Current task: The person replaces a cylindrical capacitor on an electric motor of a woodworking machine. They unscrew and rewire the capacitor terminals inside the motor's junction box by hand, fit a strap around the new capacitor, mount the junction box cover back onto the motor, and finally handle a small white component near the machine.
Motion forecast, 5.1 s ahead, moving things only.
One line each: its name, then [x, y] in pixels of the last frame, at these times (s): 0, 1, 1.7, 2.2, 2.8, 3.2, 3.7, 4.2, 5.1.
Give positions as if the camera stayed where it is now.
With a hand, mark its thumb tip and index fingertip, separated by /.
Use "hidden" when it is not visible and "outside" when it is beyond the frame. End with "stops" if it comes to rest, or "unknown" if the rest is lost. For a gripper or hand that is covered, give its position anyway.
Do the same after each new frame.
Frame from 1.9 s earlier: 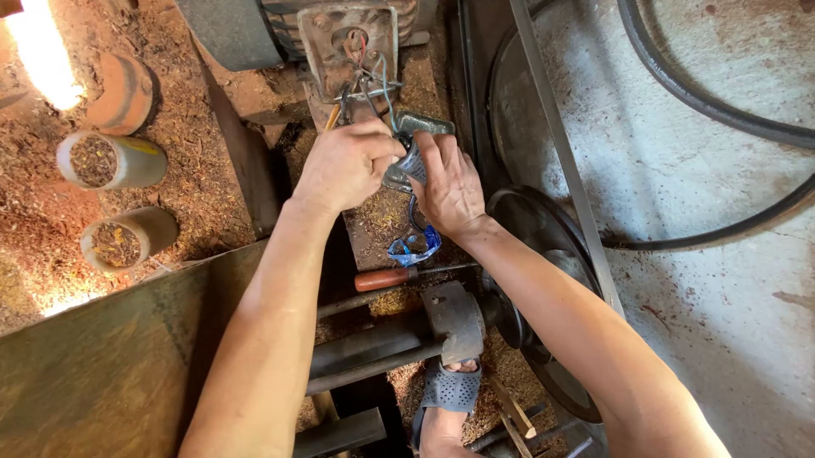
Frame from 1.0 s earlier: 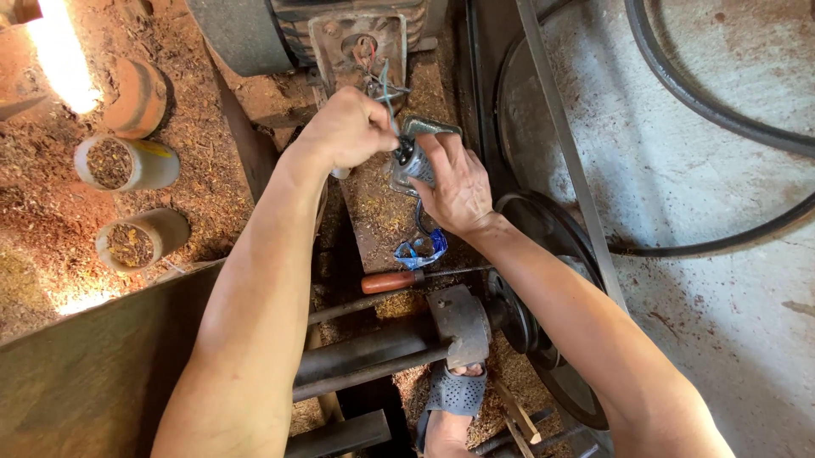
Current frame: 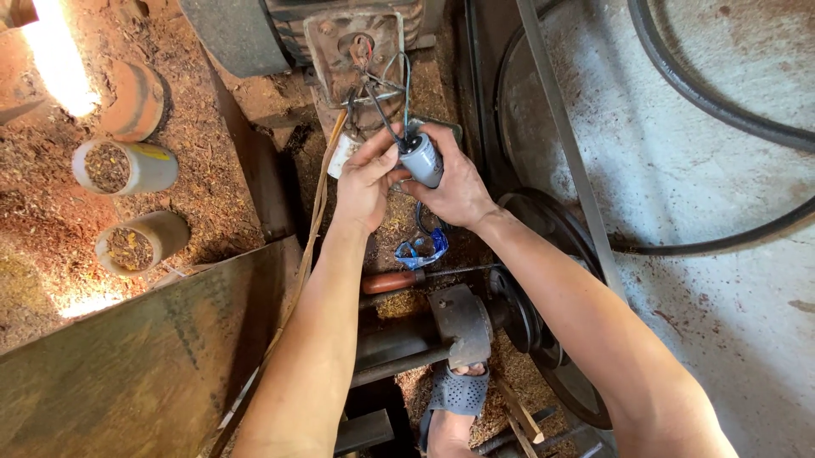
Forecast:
grey cylindrical capacitor: [422, 159] [410, 163] [349, 196] [345, 193] [356, 183] [356, 175] [356, 182] [360, 188] [351, 184]
roll of black electrical tape: hidden hidden [422, 161] [419, 154] [391, 173] [385, 166] [398, 156] [399, 160] [393, 174]
left hand: [395, 148]/[397, 126] [398, 148]/[392, 157] [365, 199]/[349, 167] [341, 190]/[358, 150] [382, 191]/[374, 155] [378, 184]/[373, 146] [353, 174]/[367, 138] [372, 191]/[374, 148] [377, 188]/[357, 147]
right hand: [405, 188]/[421, 127] [404, 184]/[409, 136] [415, 193]/[426, 160] [444, 163]/[420, 149] [415, 201]/[395, 186] [400, 175]/[385, 169] [407, 173]/[409, 164] [406, 163]/[401, 155] [406, 180]/[405, 178]

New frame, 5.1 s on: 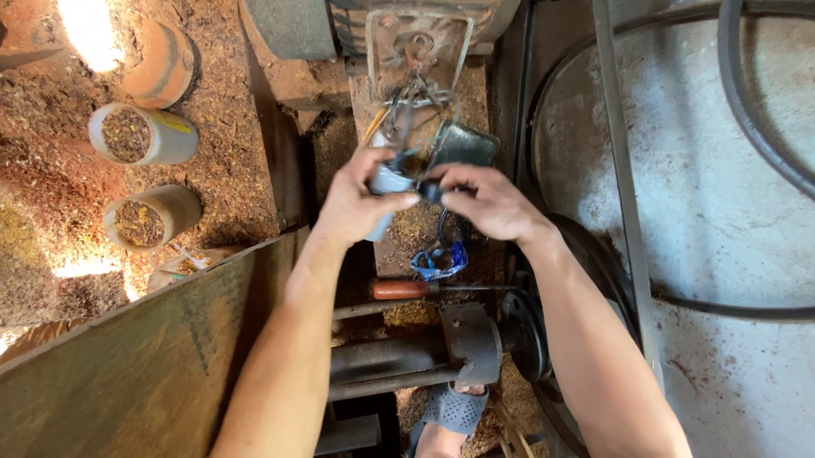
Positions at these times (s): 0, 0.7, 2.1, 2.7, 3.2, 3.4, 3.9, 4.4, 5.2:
grey cylindrical capacitor: [386, 195] [402, 215] [398, 223] [395, 223] [392, 210] [398, 199] [388, 220] [398, 198] [394, 195]
roll of black electrical tape: [433, 192] [446, 177] [446, 181] [443, 180] [445, 198] [440, 198] [482, 162] [425, 197] [386, 142]
left hand: [414, 204]/[398, 157] [410, 200]/[423, 167] [390, 214]/[411, 171] [405, 217]/[410, 181] [411, 224]/[405, 178] [415, 222]/[405, 176] [403, 227]/[404, 179] [422, 217]/[408, 170] [399, 216]/[379, 171]
right hand: [445, 201]/[444, 198] [448, 198]/[445, 188] [446, 204]/[441, 192] [454, 209]/[450, 195] [468, 203]/[460, 204] [453, 200]/[437, 199] [509, 145]/[491, 153] [434, 197]/[418, 192] [381, 141]/[395, 140]

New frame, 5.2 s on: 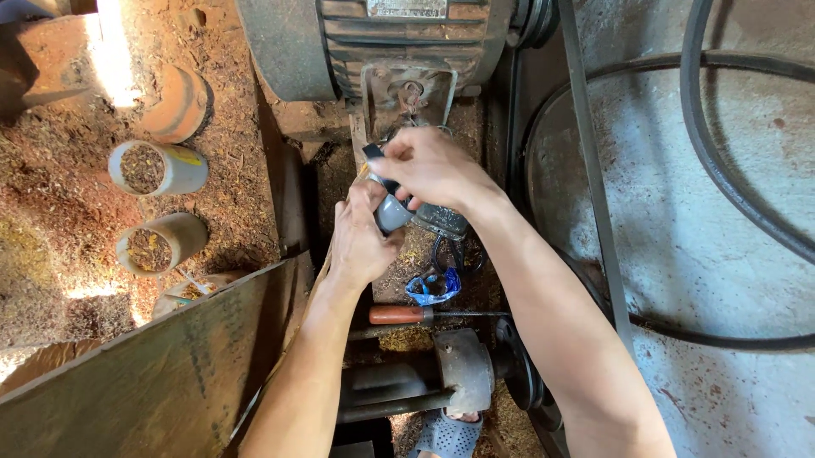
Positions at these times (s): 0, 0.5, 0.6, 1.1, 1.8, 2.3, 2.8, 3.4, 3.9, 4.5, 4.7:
grey cylindrical capacitor: [390, 211] [382, 218] [384, 221] [386, 227] [385, 212] [404, 210] [396, 213] [391, 223] [376, 221] [398, 213] [397, 216]
roll of black electrical tape: [379, 163] [380, 158] [390, 159] [435, 203] [428, 216] [418, 193] [412, 185] [405, 176] [429, 203] [442, 211] [447, 212]
left hand: [395, 231]/[374, 190] [398, 228]/[383, 183] [391, 225]/[386, 184] [383, 236]/[399, 181] [400, 238]/[396, 189] [395, 237]/[392, 182] [395, 228]/[383, 187] [404, 236]/[396, 179] [387, 238]/[394, 180] [401, 234]/[403, 184] [404, 242]/[405, 189]
right hand: [374, 162]/[388, 160] [456, 162]/[450, 165] [445, 200]/[435, 166] [428, 213]/[430, 209] [426, 226]/[430, 224] [411, 180]/[411, 202] [353, 149]/[398, 168] [422, 211]/[418, 161] [432, 224]/[429, 214] [447, 217]/[435, 210] [461, 216]/[441, 196]

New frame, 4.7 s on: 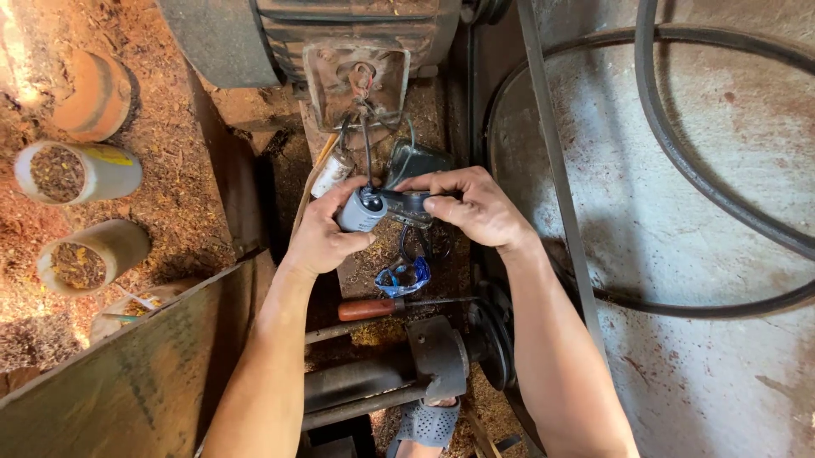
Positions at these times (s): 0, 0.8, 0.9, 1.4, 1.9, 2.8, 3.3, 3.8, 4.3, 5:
grey cylindrical capacitor: [360, 211] [380, 214] [381, 211] [382, 201] [377, 203] [401, 208] [402, 221] [402, 237] [392, 237] [399, 217]
roll of black electrical tape: [411, 206] [396, 254] [397, 257] [401, 249] [408, 255] [373, 244] [369, 237] [367, 226] [378, 216] [377, 190]
left hand: [371, 238]/[368, 183] [371, 209]/[361, 170] [379, 210]/[362, 172] [411, 232]/[374, 175] [388, 220]/[370, 168] [376, 243]/[346, 205] [402, 251]/[364, 223] [376, 225]/[358, 241] [374, 227]/[357, 241] [373, 207]/[363, 189]
right hand: [427, 210]/[404, 189] [392, 285]/[403, 261] [398, 290]/[402, 258] [418, 209]/[436, 178] [400, 216]/[397, 220] [384, 217]/[397, 191] [413, 198]/[396, 186] [420, 192]/[401, 187] [400, 207]/[387, 207] [385, 215]/[399, 205]

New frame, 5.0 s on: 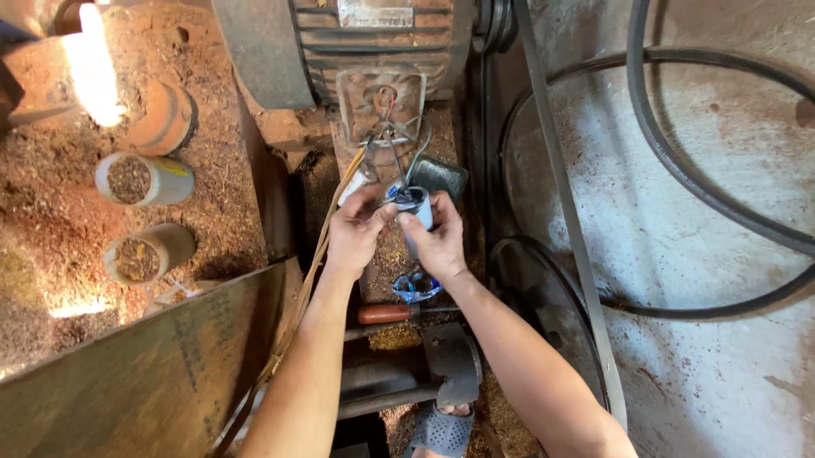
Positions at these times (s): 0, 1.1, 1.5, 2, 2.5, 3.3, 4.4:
grey cylindrical capacitor: [415, 219] [384, 227] [378, 228] [389, 220] [389, 221] [402, 224] [396, 237]
roll of black electrical tape: [396, 195] [426, 190] [433, 192] [420, 226] [413, 240] [403, 262] [449, 233]
left hand: [392, 209]/[383, 194] [394, 239]/[391, 201] [392, 232]/[381, 200] [395, 236]/[382, 193] [395, 247]/[391, 192] [386, 217]/[392, 183] [385, 209]/[395, 203]
right hand: [403, 217]/[416, 209] [442, 196]/[420, 182] [448, 197]/[432, 189] [445, 224]/[411, 212] [423, 276]/[391, 258] [413, 263]/[416, 245] [431, 238]/[442, 219]

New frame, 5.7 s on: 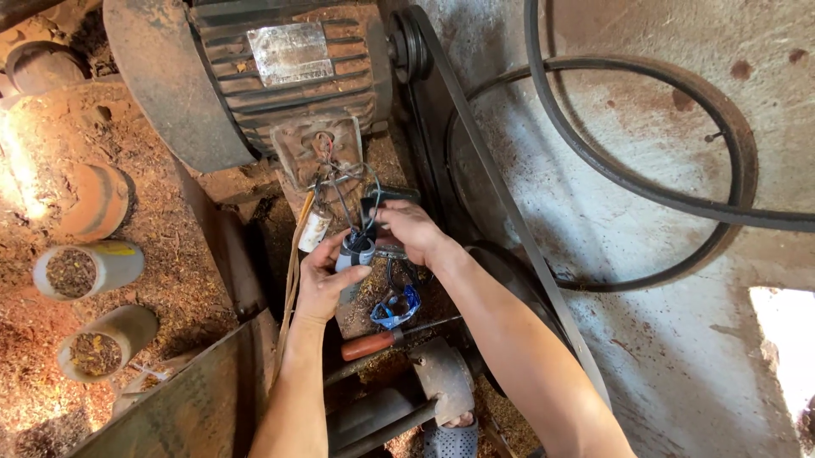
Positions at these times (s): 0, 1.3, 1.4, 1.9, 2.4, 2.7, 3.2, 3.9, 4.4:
grey cylindrical capacitor: [353, 263] [347, 272] [346, 270] [348, 265] [347, 256] [358, 252] [356, 249] stops
roll of black electrical tape: [378, 211] [377, 198] [378, 198] [386, 198] [371, 258] [366, 281] [353, 290] [364, 286] [368, 290]
left hand: [367, 273]/[353, 232] [353, 267]/[344, 223] [355, 265]/[349, 226] [355, 263]/[350, 229] [354, 256]/[344, 226] [353, 252]/[352, 222] [356, 259]/[360, 223] [368, 257]/[360, 211] [372, 254]/[360, 224]
right hand: [372, 210]/[365, 214] [381, 194]/[377, 191] [384, 194]/[384, 189] [395, 211]/[396, 209] [367, 291]/[374, 265] [363, 311]/[370, 300] [365, 300]/[371, 303] [370, 226]/[364, 227] [374, 241]/[373, 222]

